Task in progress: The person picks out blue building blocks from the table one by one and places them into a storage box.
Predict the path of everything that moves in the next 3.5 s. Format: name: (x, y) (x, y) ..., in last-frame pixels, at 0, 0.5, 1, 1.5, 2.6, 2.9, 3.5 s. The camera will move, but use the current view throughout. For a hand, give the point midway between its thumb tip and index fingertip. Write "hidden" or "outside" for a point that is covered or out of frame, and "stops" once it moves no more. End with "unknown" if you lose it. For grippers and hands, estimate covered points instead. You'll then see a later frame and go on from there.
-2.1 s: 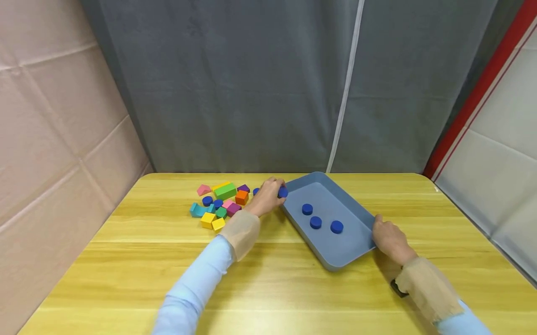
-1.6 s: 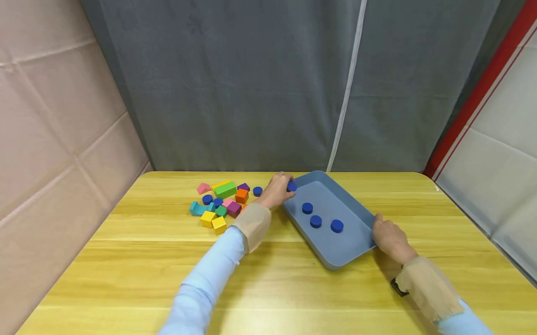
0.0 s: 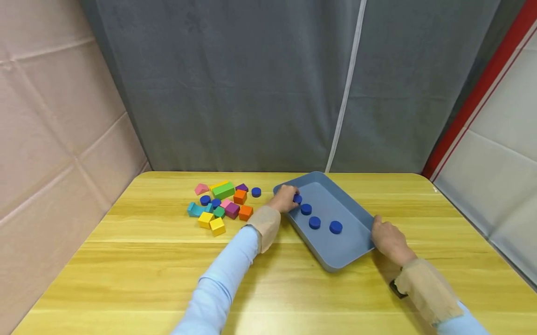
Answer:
left hand: (300, 200) (298, 204) (298, 204) (300, 205) (287, 197) (277, 195) (255, 194)

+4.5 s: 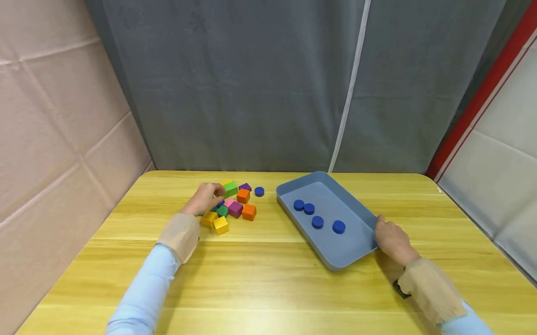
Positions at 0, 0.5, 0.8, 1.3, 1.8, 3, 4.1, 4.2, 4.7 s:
blue round block: (220, 205) (220, 205) (220, 205) (220, 201) (221, 204) (221, 205) (228, 197) (231, 196) hidden
left hand: (223, 196) (217, 198) (219, 202) (220, 203) (221, 205) (222, 207) (232, 199) (234, 198) unknown

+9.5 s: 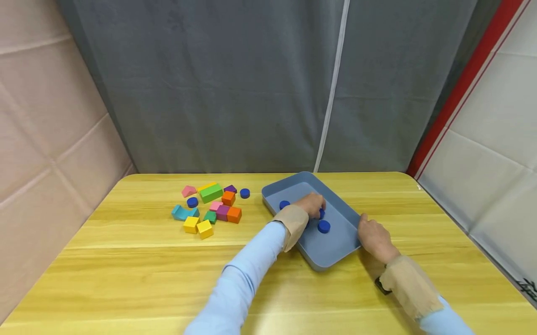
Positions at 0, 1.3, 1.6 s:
left hand: (322, 214) (310, 202) unknown

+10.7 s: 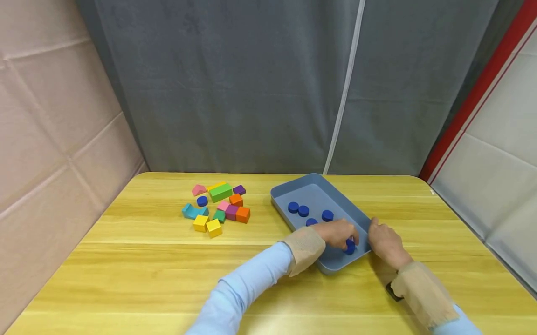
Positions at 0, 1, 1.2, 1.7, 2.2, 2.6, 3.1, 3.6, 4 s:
left hand: (354, 249) (350, 248) (347, 244) (335, 231) (315, 221) (293, 216) (268, 211) (243, 205) (225, 198)

